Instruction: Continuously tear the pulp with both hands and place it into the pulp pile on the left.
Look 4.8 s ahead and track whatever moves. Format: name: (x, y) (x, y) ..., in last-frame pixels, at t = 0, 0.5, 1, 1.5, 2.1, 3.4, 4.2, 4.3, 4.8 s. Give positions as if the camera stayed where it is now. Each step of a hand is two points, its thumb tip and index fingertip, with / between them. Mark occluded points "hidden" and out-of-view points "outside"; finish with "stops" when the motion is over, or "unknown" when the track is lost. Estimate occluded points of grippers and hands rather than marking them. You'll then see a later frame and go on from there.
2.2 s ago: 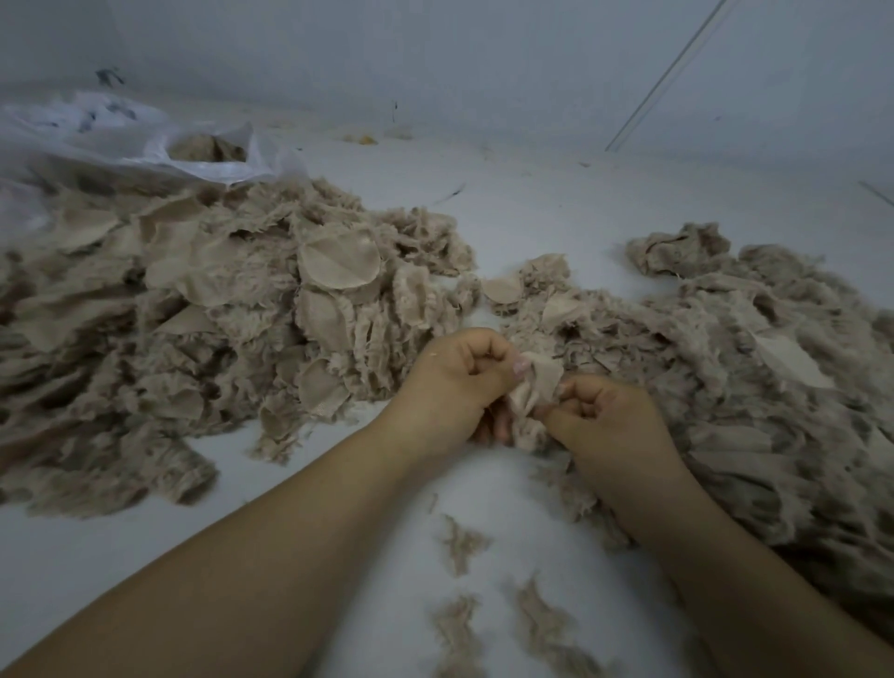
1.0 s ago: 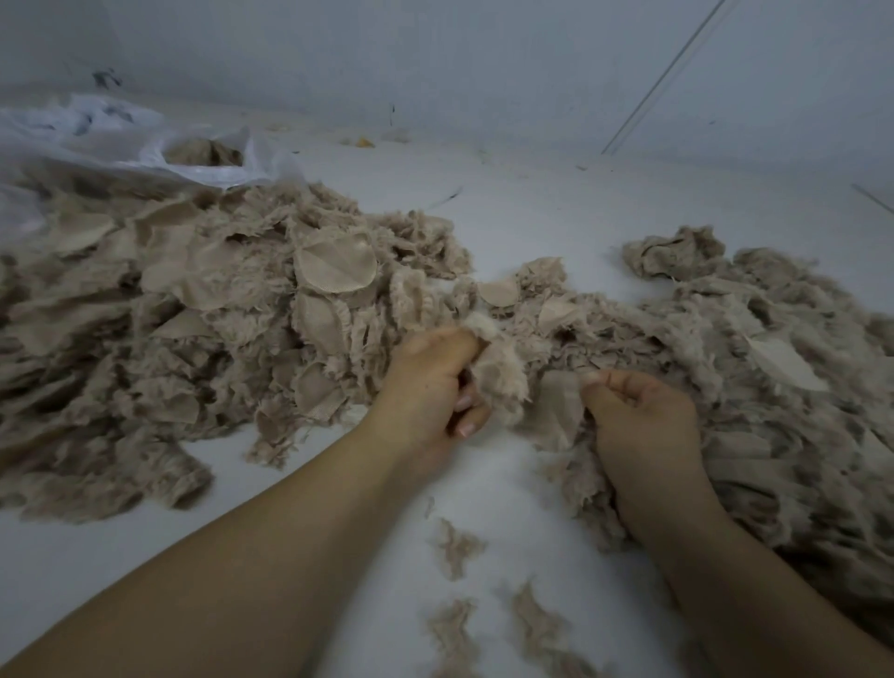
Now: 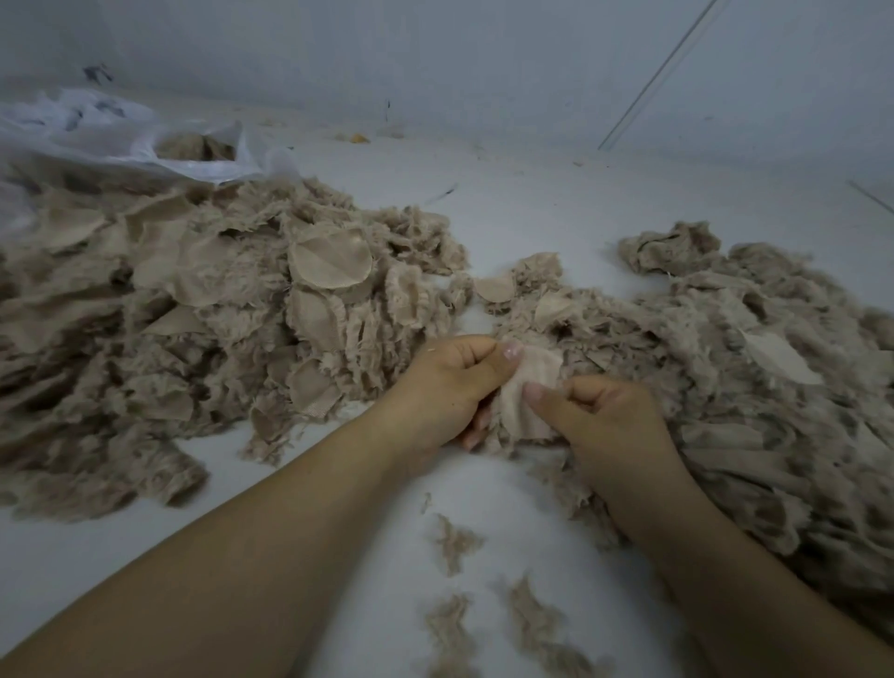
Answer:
squarish beige pulp sheet: (528, 394) (555, 373) (496, 316) (316, 250) stops
crumpled beige pulp piece: hidden hidden hidden (569, 384) (548, 364) (551, 391) hidden hidden hidden
small smooth pulp sheet: hidden hidden hidden hidden hidden hidden (554, 329) (559, 332) (587, 351)
left hand: (519, 340)/(505, 390) (496, 490)/(489, 491) (481, 318)/(486, 339) (584, 408)/(562, 404) (536, 377)/(543, 381) (548, 424)/(523, 451) (528, 364)/(535, 354) (544, 361)/(560, 344) (545, 404)/(558, 405)
right hand: (527, 377)/(558, 426) (553, 363)/(545, 392) (582, 358)/(561, 394) (586, 352)/(578, 392) (557, 370)/(564, 416) (565, 373)/(574, 421) (566, 364)/(550, 386) (568, 361)/(560, 392) (581, 343)/(558, 388)

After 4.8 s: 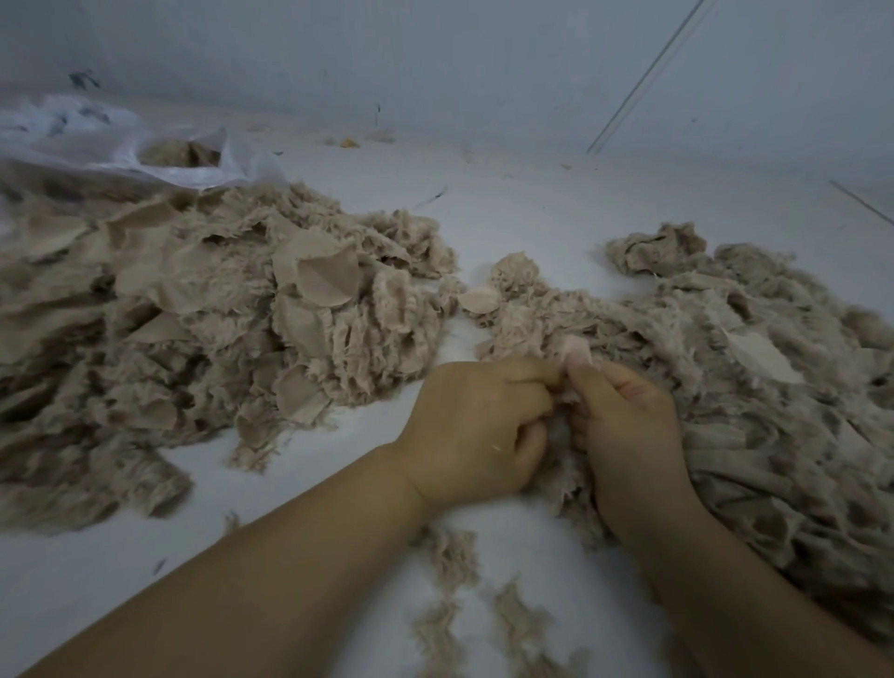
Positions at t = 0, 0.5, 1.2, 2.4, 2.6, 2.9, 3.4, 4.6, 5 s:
small smooth pulp sheet: (574, 354) (538, 378) hidden hidden hidden hidden hidden hidden hidden
frayed beige pulp piece: hidden hidden (520, 335) (526, 380) (532, 382) (528, 369) (542, 366) (507, 407) (529, 368)
left hand: (532, 407)/(546, 408) (508, 340)/(511, 370) (521, 367)/(490, 359) (486, 343)/(500, 349) (537, 375)/(538, 377) (518, 346)/(516, 377) (531, 379)/(520, 388) (497, 341)/(498, 380) (529, 377)/(502, 413)
right hand: (567, 345)/(546, 391) (561, 353)/(540, 379) (535, 371)/(509, 358) (527, 376)/(524, 411) (521, 379)/(502, 405) (509, 379)/(502, 411) (535, 368)/(527, 416) (518, 390)/(520, 432) (532, 364)/(535, 416)

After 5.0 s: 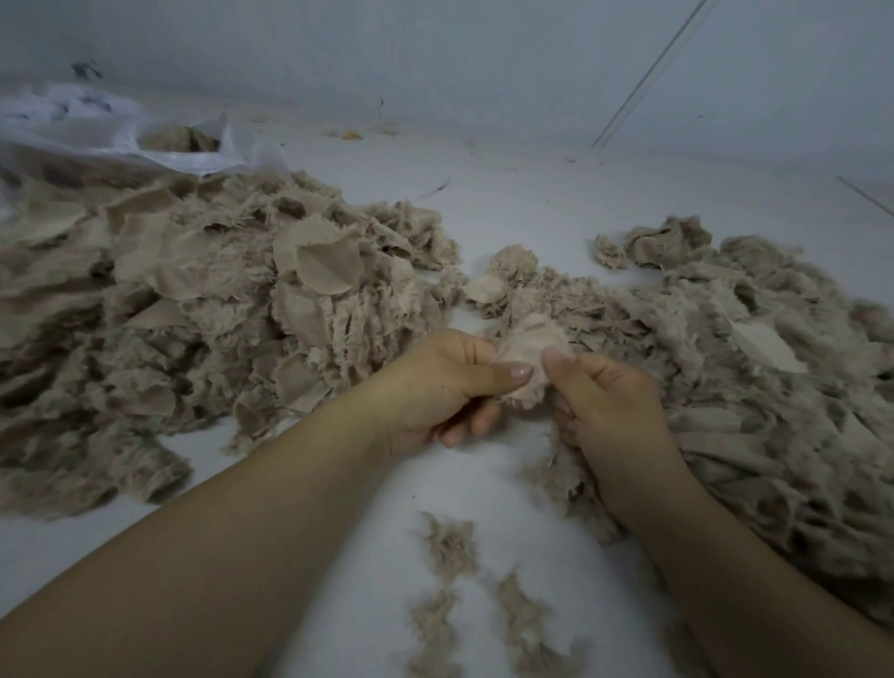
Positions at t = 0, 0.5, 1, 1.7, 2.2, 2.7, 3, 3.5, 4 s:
frayed beige pulp piece: (531, 358) (272, 247) stops
oval beige pulp sheet: hidden hidden (522, 362) (497, 344) (523, 365) (515, 392) (521, 362) (515, 363) (500, 367)
left hand: (531, 367)/(502, 403) (541, 365)/(539, 318) (548, 365)/(561, 372) (512, 382)/(530, 327) (506, 354)/(502, 324) (542, 391)/(525, 388) (512, 368)/(509, 380) (498, 359)/(486, 366) (465, 353)/(480, 363)
right hand: (534, 354)/(536, 406) (555, 354)/(543, 376) (544, 353)/(537, 390) (519, 360)/(505, 366) (515, 372)/(520, 384) (536, 378)/(523, 360) (529, 353)/(528, 392) (517, 369)/(511, 405) (526, 375)/(526, 406)

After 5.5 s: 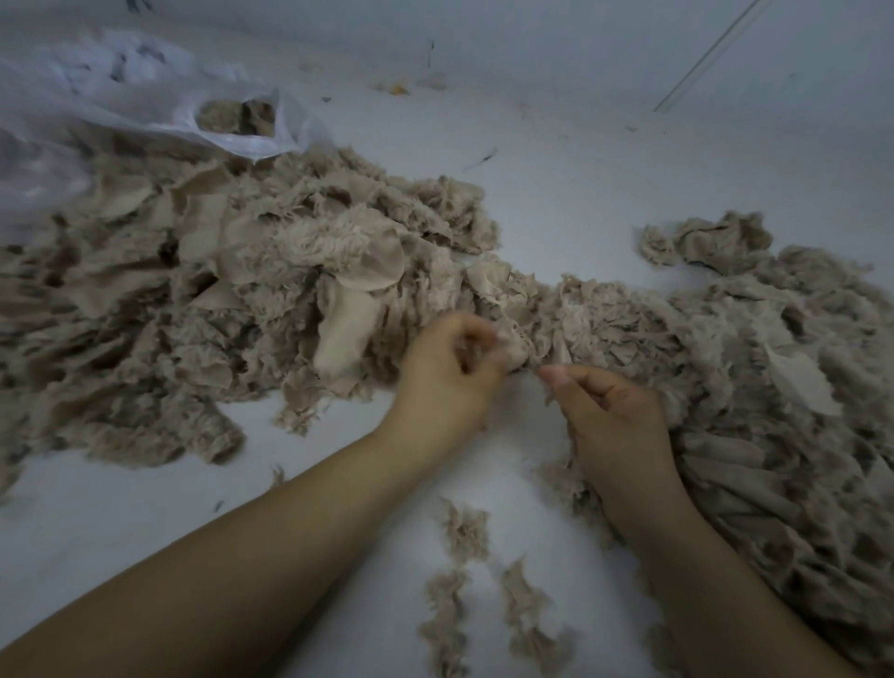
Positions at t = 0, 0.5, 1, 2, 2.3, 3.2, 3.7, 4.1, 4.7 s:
oval beige pulp sheet: (346, 330) (346, 384) (346, 384) (346, 384) (346, 384) hidden hidden hidden hidden
rounded beige pulp sheet: hidden hidden (528, 381) (527, 386) (343, 286) (346, 376) stops
ragged beige pulp piece: hidden hidden hidden hidden hidden (479, 350) (525, 389) stops
left hand: (503, 344)/(489, 330) (534, 412)/(544, 410) (496, 379)/(516, 366) (502, 361)/(505, 380) (450, 322)/(429, 304) (472, 345)/(491, 350) (513, 372)/(530, 375) (532, 355)/(522, 381) (495, 384)/(502, 386)
right hand: (553, 370)/(534, 372) (557, 369)/(520, 367) (581, 356)/(556, 381) (552, 364)/(542, 405) (547, 374)/(531, 379) (568, 378)/(582, 414) (549, 367)/(543, 411) (543, 387)/(540, 412) (550, 376)/(541, 395)

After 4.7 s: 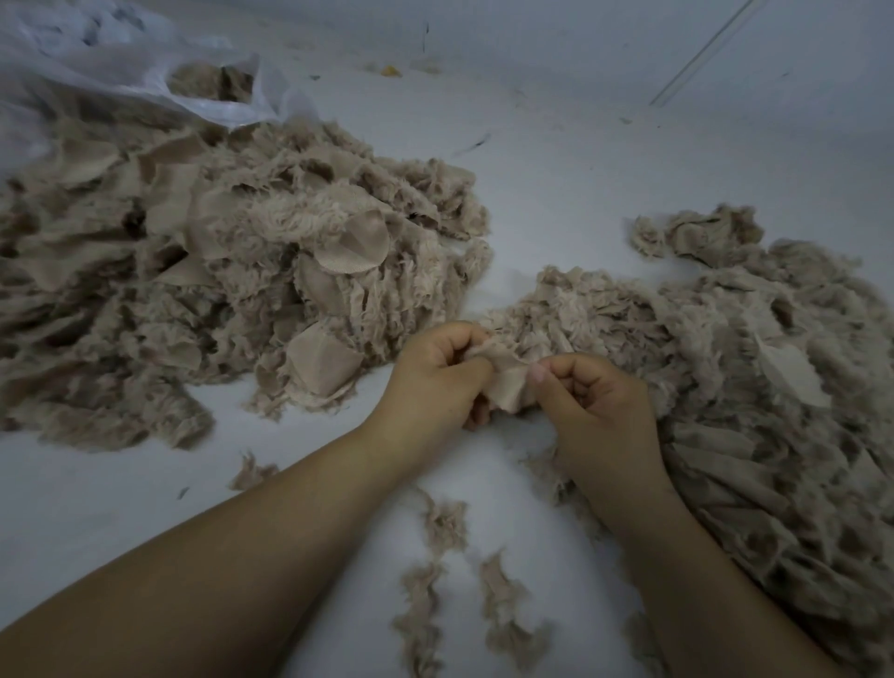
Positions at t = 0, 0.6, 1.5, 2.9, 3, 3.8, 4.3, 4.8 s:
ragged beige pulp piece: (506, 377) (513, 394) (535, 386) hidden hidden hidden hidden hidden
pale round pulp disc: hidden hidden hidden hidden hidden (530, 352) (519, 387) (321, 217)
small torn pulp scrap: hidden hidden (483, 489) (474, 521) stops
left hand: (479, 372)/(486, 374) (511, 349)/(492, 378) (468, 495)/(479, 474) (497, 406)/(501, 387) (493, 385)/(490, 388) (534, 392)/(528, 390) (489, 338)/(488, 381) (399, 274)/(390, 261)
right hand: (535, 364)/(526, 383) (514, 375)/(526, 410) (553, 348)/(531, 372) (545, 355)/(523, 363) (526, 370)/(504, 357) (530, 353)/(543, 417) (544, 354)/(554, 411) (536, 363)/(520, 394)

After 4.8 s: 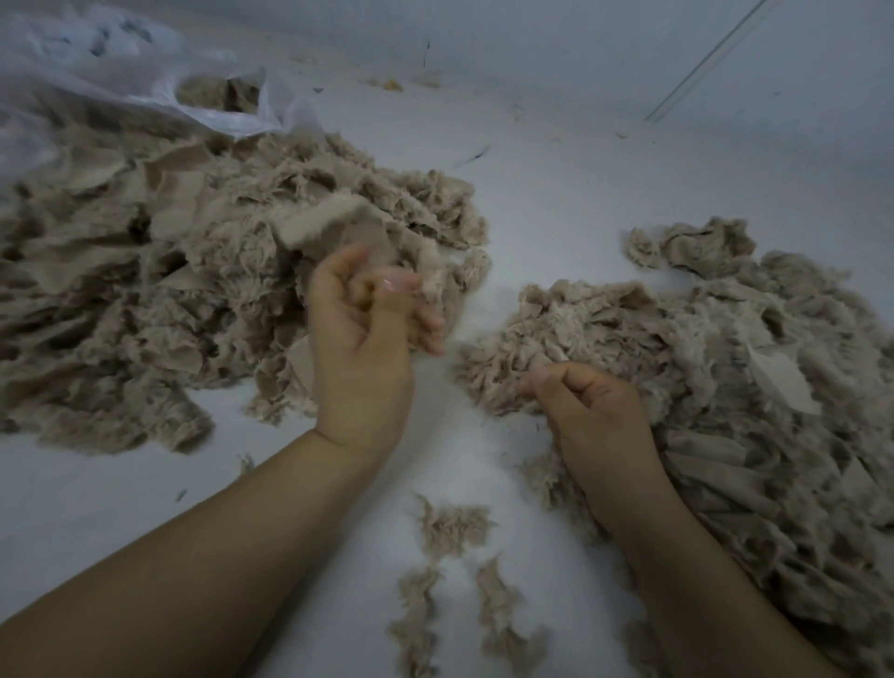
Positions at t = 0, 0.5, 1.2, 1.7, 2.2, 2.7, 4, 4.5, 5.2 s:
rough-edged pulp sheet: hidden (539, 395) (526, 379) (515, 375) (524, 388) (528, 388) (533, 393) (527, 374) hidden
left hand: (400, 280)/(391, 266) (529, 377)/(539, 379) (506, 355)/(514, 328) (521, 365)/(506, 355) (510, 339)/(503, 380) (509, 345)/(503, 385) (544, 409)/(493, 435) (504, 371)/(497, 395) (403, 286)/(385, 283)
right hand: (533, 369)/(517, 399) (515, 400)/(496, 394) (530, 356)/(531, 416) (502, 395)/(523, 414) (518, 371)/(536, 415) (529, 368)/(532, 409) (553, 356)/(545, 406) (552, 377)/(558, 416) (534, 388)/(519, 396)

